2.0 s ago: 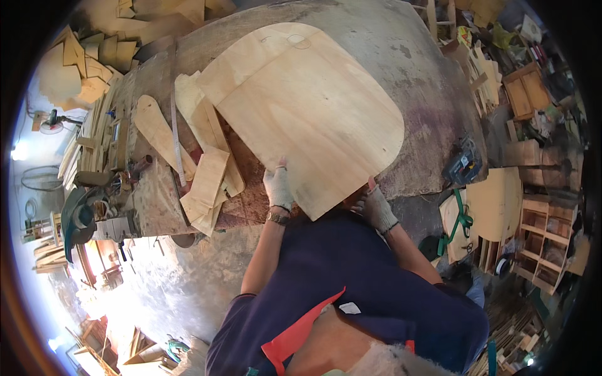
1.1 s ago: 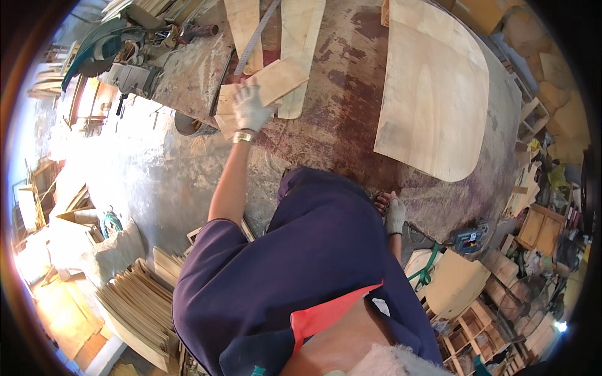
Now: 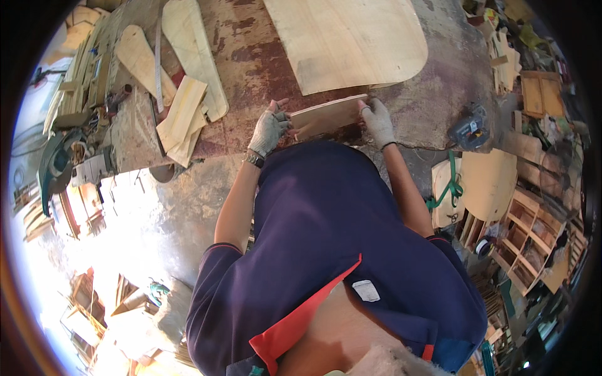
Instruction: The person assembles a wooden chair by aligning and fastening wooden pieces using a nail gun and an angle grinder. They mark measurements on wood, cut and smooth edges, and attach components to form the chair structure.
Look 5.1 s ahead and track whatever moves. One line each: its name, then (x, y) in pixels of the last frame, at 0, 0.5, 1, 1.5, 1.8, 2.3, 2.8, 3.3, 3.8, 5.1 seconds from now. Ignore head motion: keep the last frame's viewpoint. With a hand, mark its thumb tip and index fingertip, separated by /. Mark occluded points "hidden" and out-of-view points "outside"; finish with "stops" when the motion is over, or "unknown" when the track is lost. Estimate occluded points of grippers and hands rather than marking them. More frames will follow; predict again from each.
small rectangular wooden board: (327, 116) (330, 119) (333, 113) (328, 117) (331, 118) (375, 123) (339, 108) (335, 95) (337, 90) (349, 91)
left hand: (275, 102)/(288, 102) (288, 108)/(292, 111) (278, 111)/(278, 106) (296, 112)/(296, 118) (292, 122)/(287, 120) (200, 129)/(197, 129) (310, 116)/(299, 106) (299, 95)/(298, 90) (299, 94)/(294, 81) (302, 95)/(301, 89)
right hand: (357, 101)/(363, 106) (362, 105)/(364, 114) (369, 102)/(361, 116) (368, 103)/(361, 121) (366, 101)/(361, 117) (404, 103)/(400, 118) (371, 100)/(364, 108) (359, 87)/(365, 96) (365, 89)/(366, 92) (405, 54)/(409, 59)

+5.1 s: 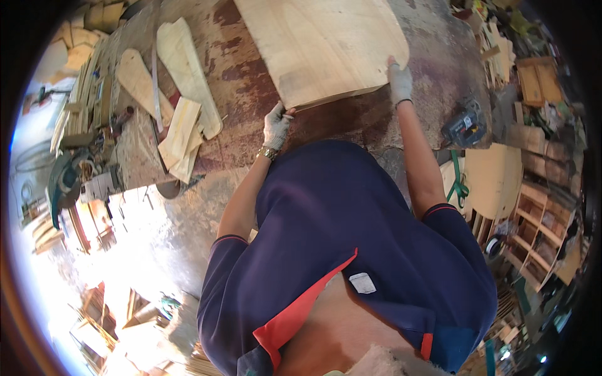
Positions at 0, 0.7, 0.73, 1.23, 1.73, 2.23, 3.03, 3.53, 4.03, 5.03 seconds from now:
large curved plywood panel: (325, 45) (328, 49) (328, 48) (327, 47) (321, 27) (305, 12) stops
green nail gun: hidden hidden hidden hidden hidden hidden (220, 151) (220, 151) (222, 142) (239, 219)
left hand: (292, 108)/(290, 102) (290, 115)/(295, 104) (290, 114)/(295, 104) (294, 109)/(296, 103) (293, 133)/(270, 117) (298, 156)/(284, 134) (217, 164)/(219, 162) (256, 175)/(257, 174) (223, 152)/(212, 146) (227, 219)/(233, 219)
right hand: (390, 56)/(396, 61) (394, 60)/(398, 64) (393, 59)/(397, 63) (391, 58)/(395, 60) (395, 55)/(396, 58) (373, 93)/(392, 98) (342, 231)/(350, 217) (336, 233)/(342, 220) (339, 223)/(341, 210) (238, 231)/(241, 229)

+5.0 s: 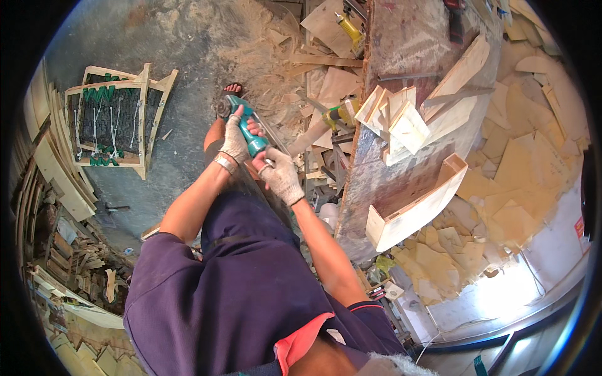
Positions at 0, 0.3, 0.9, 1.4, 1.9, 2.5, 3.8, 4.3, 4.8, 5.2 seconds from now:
green nail gun: (245, 126) (292, 102) (338, 99) (319, 72) (251, 86) stops
large yellow nail gun: (341, 113) (341, 113) (341, 113) (341, 113) (341, 113) (343, 111) (406, 324) (404, 370) outside (398, 273)
thin air hose with metal coupler: (264, 165) (312, 202) (331, 179) (334, 182) (323, 178) (327, 179) (318, 271) (349, 318) (336, 334) (321, 269)
left hand: (240, 103)/(247, 121) (295, 112)/(295, 113) (326, 102)/(334, 90) (317, 99)/(321, 76) (254, 126)/(251, 122) (342, 123)/(339, 112) (400, 313)/(394, 311) outside/(397, 375) outside/(392, 375) (361, 268)/(371, 234)
right hand: (258, 162)/(259, 163) (341, 162)/(331, 175) (378, 160)/(370, 168) (375, 159)/(367, 170) (368, 156)/(362, 163) (368, 161)/(367, 164) (317, 274)/(322, 263) (339, 321)/(378, 302) (322, 337)/(367, 320) (333, 244)/(340, 225)

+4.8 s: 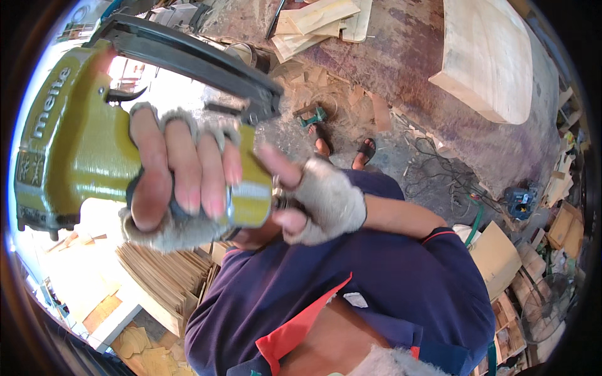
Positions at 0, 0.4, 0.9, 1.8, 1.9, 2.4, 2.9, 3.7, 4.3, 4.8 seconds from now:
green nail gun: (312, 116) (312, 116) (312, 116) (316, 111) (310, 108) (314, 64) hidden hidden hidden hidden
large yellow nail gun: (132, 141) (300, 69) (402, 55) (425, 59) (419, 59) (410, 58) (395, 50) (449, 96) (544, 167) (521, 124)
thin air hose with metal coupler: (282, 200) (365, 169) (402, 156) (422, 148) (420, 147) (412, 141) hidden hidden hidden (497, 193)
left hand: (143, 196)/(153, 168) (363, 117)/(345, 84) (321, 140)/(316, 140) (330, 127)/(328, 125) (330, 123)/(329, 118) (331, 71)/(321, 62) (319, 87)/(313, 77) (417, 87)/(411, 89) (453, 93)/(458, 82) (452, 95)/(459, 87)
right hand: (278, 217)/(260, 138) (355, 134)/(361, 116) (436, 73)/(426, 85) (446, 64)/(436, 85) (444, 64)/(430, 81) (440, 75)/(425, 85) (415, 80)/(407, 92) (421, 138)/(430, 122) (522, 172)/(530, 169) (509, 131)/(516, 121)

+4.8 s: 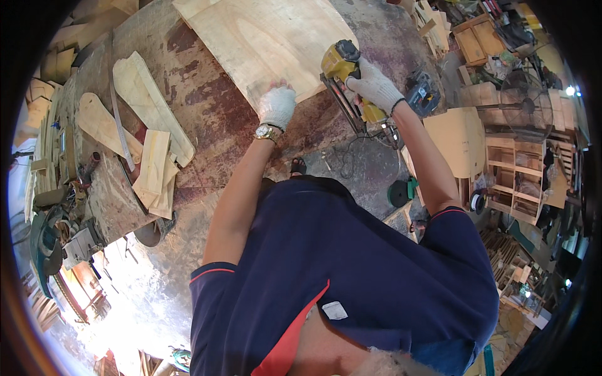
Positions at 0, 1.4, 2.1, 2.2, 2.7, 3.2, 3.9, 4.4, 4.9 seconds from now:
large yellow nail gun: (350, 80) (347, 90) (330, 92) (330, 92) (318, 96) (313, 97) (297, 108) (300, 106) (234, 198)
thin air hose with metal coupler: (392, 137) (382, 153) (373, 148) (373, 149) (363, 156) (354, 159) (341, 170) (339, 177) hidden
left hand: (289, 102)/(287, 88) (259, 116)/(253, 99) (258, 116)/(256, 100) (259, 117)/(259, 99) (261, 118)/(261, 101) (262, 119)/(260, 108) (266, 121)/(262, 102) (268, 124)/(259, 101) (241, 194)/(256, 178)
right hand: (351, 83)/(350, 65) (346, 91)/(349, 76) (330, 94)/(331, 74) (328, 94)/(331, 75) (315, 98)/(321, 84) (308, 101)/(316, 83) (293, 113)/(298, 91) (295, 115)/(306, 91) (267, 212)/(250, 185)

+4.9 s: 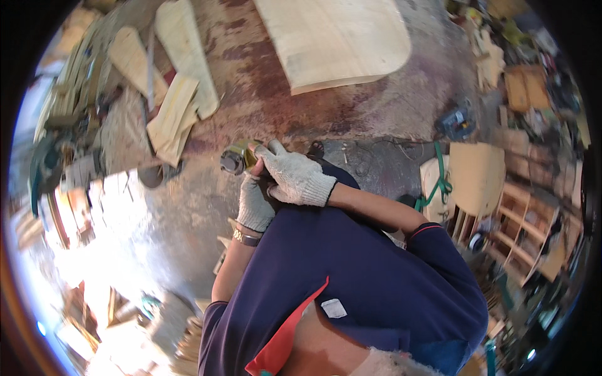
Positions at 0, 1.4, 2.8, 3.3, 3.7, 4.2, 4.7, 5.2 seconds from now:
slim olive-yellow nail gun: hidden (170, 133) hidden (182, 222) (110, 226) (46, 283) (82, 153) (112, 117)
thin air hose with metal coupler: hidden (238, 194) (261, 162) (216, 161) (163, 210) (88, 271) hidden hidden
left hand: (252, 160)/(272, 148) (254, 169)/(253, 166) (181, 149)/(176, 143) (188, 212)/(191, 209) (114, 215)/(122, 215) (42, 298)/(47, 293) (93, 187)/(102, 154) (108, 128)/(129, 128)
right hand: (273, 185)/(264, 153) (244, 86)/(251, 99) (229, 126)/(242, 123) (210, 148)/(213, 142) (162, 214)/(152, 193) (102, 269)/(60, 258) (138, 185)/(134, 118) (158, 106)/(141, 124)

